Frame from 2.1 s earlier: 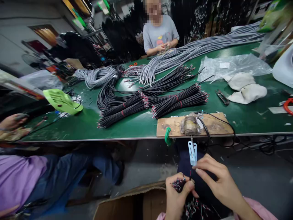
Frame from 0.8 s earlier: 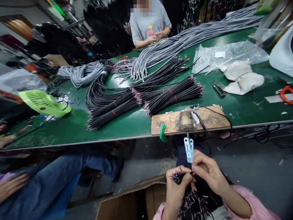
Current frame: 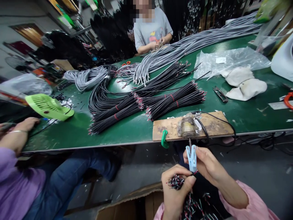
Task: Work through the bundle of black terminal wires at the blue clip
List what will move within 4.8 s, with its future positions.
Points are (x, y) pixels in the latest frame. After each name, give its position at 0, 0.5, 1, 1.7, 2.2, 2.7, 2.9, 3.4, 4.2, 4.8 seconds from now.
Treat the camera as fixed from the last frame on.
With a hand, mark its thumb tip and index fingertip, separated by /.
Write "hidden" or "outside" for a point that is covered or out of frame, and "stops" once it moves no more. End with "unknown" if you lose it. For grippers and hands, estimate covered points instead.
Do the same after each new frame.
bundle of black terminal wires: (183, 192) (185, 198) (186, 201) (186, 200) (185, 201) (185, 202) (185, 202) (184, 201) (184, 201) (181, 200)
left hand: (195, 176)/(193, 176) (192, 182)/(194, 191) (192, 182)/(191, 191) (193, 179)/(192, 183) (193, 182)/(192, 187) (191, 183)/(192, 192) (192, 183)/(192, 188) (191, 182)/(193, 190) (190, 180)/(192, 191) (188, 180)/(190, 189)
right hand: (194, 147)/(187, 159) (197, 167)/(196, 170) (194, 177)/(193, 183) (198, 187)/(194, 187) (194, 173)/(196, 182) (195, 176)/(192, 179) (196, 175)/(195, 180) (196, 173)/(193, 176) (193, 176)/(193, 182) (193, 175)/(193, 179)

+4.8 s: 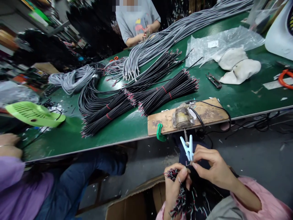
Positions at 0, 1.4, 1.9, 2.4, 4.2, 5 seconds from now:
left hand: (186, 168)/(189, 176) (196, 173)/(194, 173) (177, 169)/(184, 172) (185, 170)/(186, 175) (188, 170)/(190, 176) (189, 172)/(190, 179)

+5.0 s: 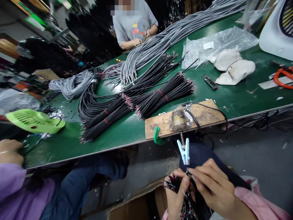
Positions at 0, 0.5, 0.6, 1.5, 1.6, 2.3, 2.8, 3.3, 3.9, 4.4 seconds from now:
bundle of black terminal wires: (181, 193) (179, 192) (179, 191) (174, 179) (174, 182) (180, 187) (179, 189) (181, 190) (173, 181) (176, 183)
left hand: (186, 176)/(188, 183) (186, 177)/(189, 182) (187, 178)/(189, 182) (188, 169)/(189, 174) (190, 172)/(192, 179) (188, 175)/(190, 182) (184, 175)/(187, 182) (192, 177)/(193, 183) (186, 171)/(187, 172) (190, 172)/(191, 179)
right hand: (197, 177)/(189, 171) (189, 170)/(190, 174) (189, 171)/(189, 175) (192, 135)/(184, 151) (192, 141)/(186, 151) (190, 165)/(193, 173) (191, 167)/(188, 171) (192, 171)/(191, 176) (184, 139)/(180, 153) (194, 140)/(187, 151)

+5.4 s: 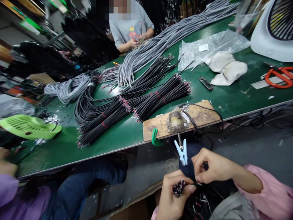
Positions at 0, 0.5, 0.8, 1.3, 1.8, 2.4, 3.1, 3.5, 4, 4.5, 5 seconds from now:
bundle of black terminal wires: (184, 194) (178, 190) (176, 192) (173, 181) (179, 189) (177, 192) (173, 190) (170, 189) (174, 179) (173, 182) (177, 187)
left hand: (195, 185)/(196, 189) (187, 177)/(191, 184) (190, 179)/(192, 180) (187, 168)/(189, 172) (189, 178)/(191, 187) (182, 177)/(182, 184) (179, 175)/(183, 185) (176, 174)/(181, 181) (188, 169)/(188, 173) (187, 173)/(190, 180) (184, 177)/(185, 178)
right hand: (195, 183)/(197, 186) (190, 174)/(190, 178) (187, 147)/(182, 156) (187, 138)/(177, 150) (184, 171)/(182, 173) (184, 167)/(186, 174) (185, 167)/(186, 171) (191, 167)/(190, 172) (180, 140)/(177, 153) (189, 143)/(185, 154) (183, 164)/(186, 171)

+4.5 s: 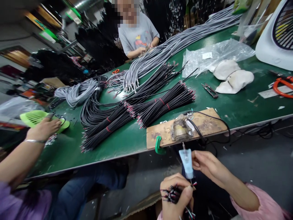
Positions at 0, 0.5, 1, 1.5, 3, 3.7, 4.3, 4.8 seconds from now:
bundle of black terminal wires: (178, 197) (181, 202) (177, 205) (182, 205) (178, 195) (189, 202) (181, 205) (181, 204)
left hand: (192, 187)/(196, 195) (188, 190)/(189, 192) (181, 187)/(186, 197) (188, 190)/(186, 196) (192, 182)/(192, 184) (198, 193)/(189, 192) (188, 189)/(193, 197) (187, 187)/(190, 194)
right hand: (194, 153)/(189, 165) (188, 177)/(191, 185) (192, 182)/(190, 187) (192, 183)/(190, 188) (187, 152)/(183, 166) (186, 182)/(189, 189) (191, 181)/(189, 186) (193, 178)/(193, 186)

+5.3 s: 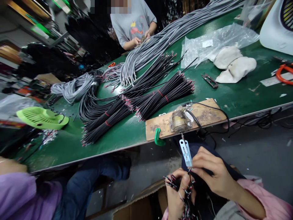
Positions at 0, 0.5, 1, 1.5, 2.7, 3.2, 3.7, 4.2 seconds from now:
bundle of black terminal wires: (180, 191) (179, 192) (178, 183) (182, 189) (184, 195) (182, 192) (179, 192) (182, 193)
left hand: (188, 174)/(191, 183) (192, 179)/(195, 181) (191, 169)/(194, 175) (188, 173)/(190, 186) (191, 182)/(191, 187) (189, 178)/(191, 186) (186, 175)/(190, 181) (191, 177)/(193, 182)
right hand: (192, 168)/(189, 172) (189, 146)/(186, 157) (191, 136)/(182, 148) (189, 163)/(190, 165) (191, 172)/(189, 177) (189, 170)/(187, 174) (190, 165)/(192, 173) (192, 171)/(192, 177)

